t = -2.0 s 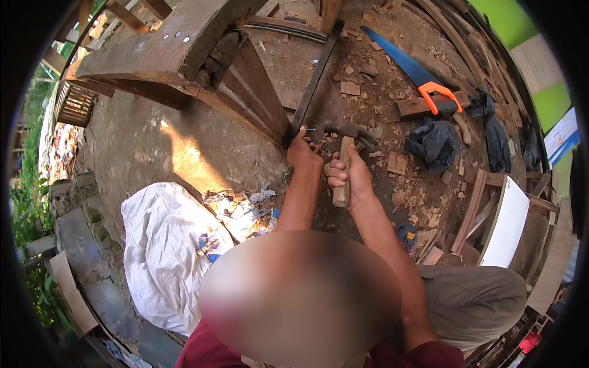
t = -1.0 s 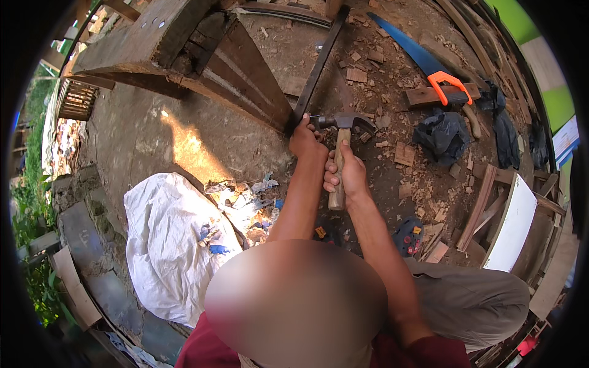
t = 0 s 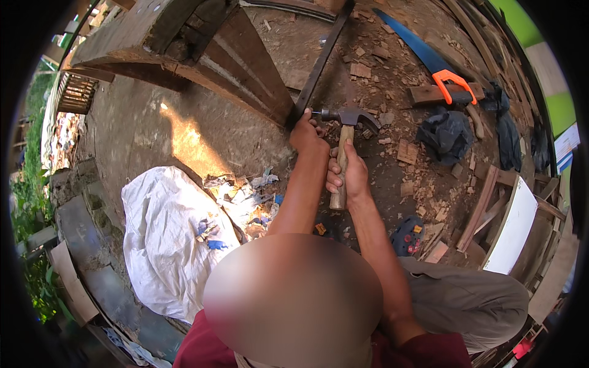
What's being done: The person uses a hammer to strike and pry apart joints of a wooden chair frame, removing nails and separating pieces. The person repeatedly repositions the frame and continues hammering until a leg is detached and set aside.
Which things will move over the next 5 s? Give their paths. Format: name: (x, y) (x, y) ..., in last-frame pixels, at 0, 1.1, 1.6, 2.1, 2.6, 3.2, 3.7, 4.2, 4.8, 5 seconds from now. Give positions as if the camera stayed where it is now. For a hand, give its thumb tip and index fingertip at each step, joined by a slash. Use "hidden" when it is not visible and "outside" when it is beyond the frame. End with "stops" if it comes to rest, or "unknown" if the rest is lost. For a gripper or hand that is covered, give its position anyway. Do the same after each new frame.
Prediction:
claw hammer with wooden handle: (346, 141) (352, 139) (352, 141) (339, 144) (345, 145) (346, 148) (336, 143) (332, 143) (334, 144) (358, 151)
wooden chair frame: (182, 46) (182, 46) (182, 46) (182, 46) (173, 39) (163, 44) (164, 45) (166, 48) stops
left hand: (306, 108)/(309, 116) (304, 108)/(307, 113) (303, 109)/(305, 114) (283, 136)/(274, 136) (296, 135)/(284, 132) (292, 131)/(269, 108) (294, 131)/(274, 114) (292, 130)/(277, 116) (292, 134)/(278, 120) (291, 134)/(277, 121)
right hand: (351, 139)/(334, 153) (351, 141)/(332, 153) (355, 144)/(334, 154) (346, 147)/(323, 156) (352, 148)/(331, 158) (353, 151)/(332, 162) (340, 149)/(317, 158) (340, 151)/(319, 162) (342, 150)/(320, 161) (357, 156)/(332, 161)

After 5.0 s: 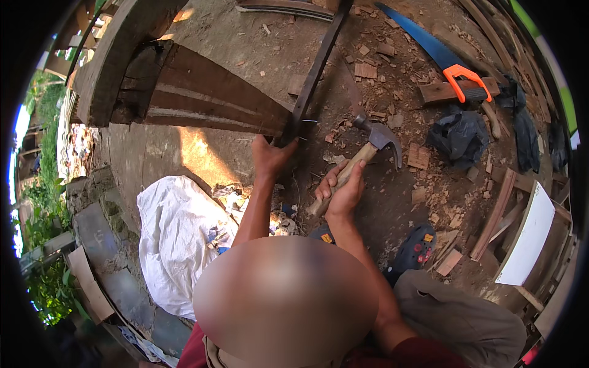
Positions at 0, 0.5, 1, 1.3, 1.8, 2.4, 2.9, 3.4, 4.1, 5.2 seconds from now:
claw hammer with wooden handle: (364, 156) (337, 150) (367, 154) (374, 153) (330, 149) (321, 148) (353, 156) (351, 153) (350, 150) (356, 154)
wooden chair frame: (144, 83) (148, 85) (153, 82) (149, 81) (149, 81) (143, 79) (150, 81) (195, 71) (175, 71) (157, 72)
left hand: (295, 140)/(281, 127) (293, 136)/(278, 123) (294, 137)/(278, 123) (290, 139)/(278, 126) (291, 136)/(279, 122) (291, 135)/(277, 122) (289, 141)/(276, 127) (296, 137)/(279, 125) (294, 137)/(277, 123) (287, 139)/(262, 129)
right hand: (362, 162)/(336, 168) (342, 157)/(320, 167) (356, 157)/(332, 163) (376, 158)/(348, 157) (336, 154)/(313, 166) (323, 154)/(302, 167) (355, 162)/(330, 169) (359, 159)/(330, 166) (354, 156)/(331, 167) (355, 159)/(338, 172)

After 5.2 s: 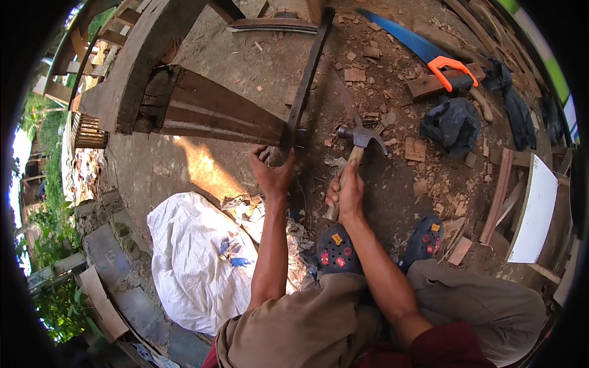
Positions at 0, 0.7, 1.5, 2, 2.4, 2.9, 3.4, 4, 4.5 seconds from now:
claw hammer with wooden handle: (355, 156) (334, 161) (325, 160) (358, 157) (323, 157) (347, 155) (339, 152) (324, 163) (334, 160)
wooden chair frame: (161, 94) (158, 100) (154, 104) (153, 100) (156, 104) (169, 95) (216, 70) (178, 93) (149, 106)
left hand: (289, 149)/(264, 142) (293, 147)/(279, 136) (291, 148)/(279, 135) (290, 148)/(275, 134) (291, 148)/(277, 135) (287, 152)/(272, 137) (295, 150)/(274, 125) (287, 152)/(280, 136) (287, 153)/(276, 133)
right hand: (355, 161)/(341, 176) (338, 168)/(316, 181) (333, 166)/(314, 182) (355, 161)/(329, 167) (326, 161)/(310, 180) (349, 158)/(330, 171) (338, 152)/(326, 168) (328, 167)/(309, 182) (331, 163)/(315, 175)

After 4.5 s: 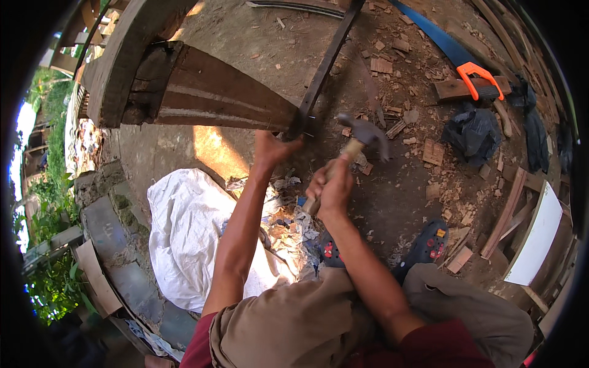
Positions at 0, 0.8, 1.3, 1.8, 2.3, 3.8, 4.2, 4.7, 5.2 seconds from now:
claw hammer with wooden handle: (350, 152) (365, 150) (328, 142) (363, 156) (357, 148) (331, 146) (378, 147) (368, 153) (310, 147)
wooden chair frame: (155, 80) (147, 83) (148, 79) (154, 74) (144, 78) (139, 80) (157, 77) (159, 75) (170, 69)
left hand: (300, 138)/(290, 116) (294, 135)/(285, 118) (294, 135)/(287, 118) (295, 136)/(286, 118) (289, 137)/(282, 117) (284, 135)/(275, 115) (289, 137)/(279, 115) (290, 136)/(280, 118) (294, 136)/(288, 119)
right hand: (347, 154)/(328, 165) (357, 155)/(334, 164) (341, 146)/(323, 161) (358, 156)/(335, 167) (359, 151)/(336, 163) (342, 148)/(320, 160) (380, 146)/(360, 155) (367, 153)/(350, 164) (307, 148)/(292, 161)

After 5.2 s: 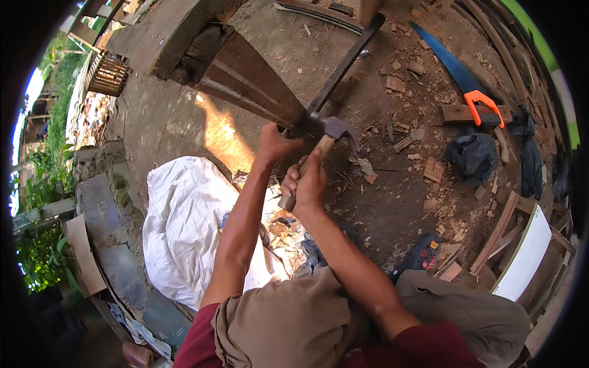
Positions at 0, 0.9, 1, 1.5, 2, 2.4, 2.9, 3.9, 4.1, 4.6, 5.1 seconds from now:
claw hammer with wooden handle: (321, 150) (341, 165) (366, 170) (308, 151) (339, 169) (359, 176) (345, 160) (345, 156) (343, 165) (369, 159) (369, 156)
wooden chair frame: (198, 55) (183, 64) (188, 58) (176, 59) (172, 64) (180, 61) (180, 56) (194, 56) (194, 56) (198, 59) (241, 16)
left hand: (305, 139)/(300, 122) (289, 137)/(285, 122) (292, 136)/(287, 120) (292, 137)/(288, 120) (286, 139)/(280, 122) (288, 140)/(282, 125) (287, 138)/(281, 123) (276, 121)/(248, 104) (255, 116)/(230, 93) (266, 98)/(260, 91) outside/(164, 38)
right hand: (318, 150)/(302, 161) (344, 170)/(320, 174) (365, 167)/(344, 165) (311, 153)/(291, 164) (344, 171)/(320, 174) (362, 175)/(344, 174) (330, 165)/(324, 175) (338, 161)/(331, 175) (334, 165)/(328, 178) (359, 154)/(355, 164) (360, 150)/(354, 158)

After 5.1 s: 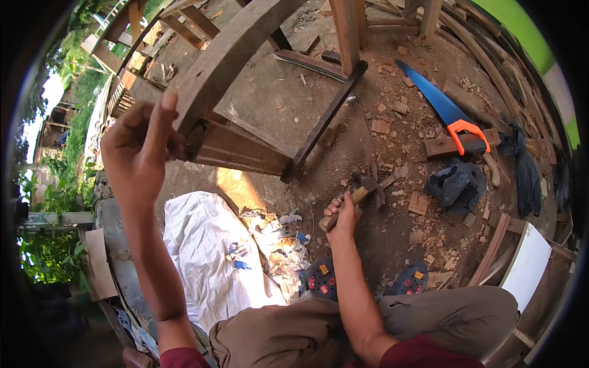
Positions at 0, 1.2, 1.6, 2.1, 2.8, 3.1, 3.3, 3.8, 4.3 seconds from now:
claw hammer with wooden handle: (357, 196) (363, 115) (371, 173) (392, 121) (380, 118) (391, 170) (385, 177) stops
wooden chair frame: (225, 106) (224, 51) (217, 48) (229, 38) (224, 40) (242, 45) stops
left hand: (174, 97)/(176, 121) (282, 44)/(244, 33) (287, 39)/(245, 36) (288, 47)/(245, 41) (280, 48)/(238, 35) (298, 36)/outside (386, 145)/(390, 128) (420, 167)/(425, 163) (437, 162)/(446, 163)
right hand: (348, 191)/(343, 198) (364, 103)/(356, 108) (368, 170)/(359, 177) (383, 113)/(371, 114) (371, 116)/(368, 133) (391, 175)/(392, 193) (410, 188)/(414, 190) (449, 189)/(449, 181) (449, 191)/(455, 184)

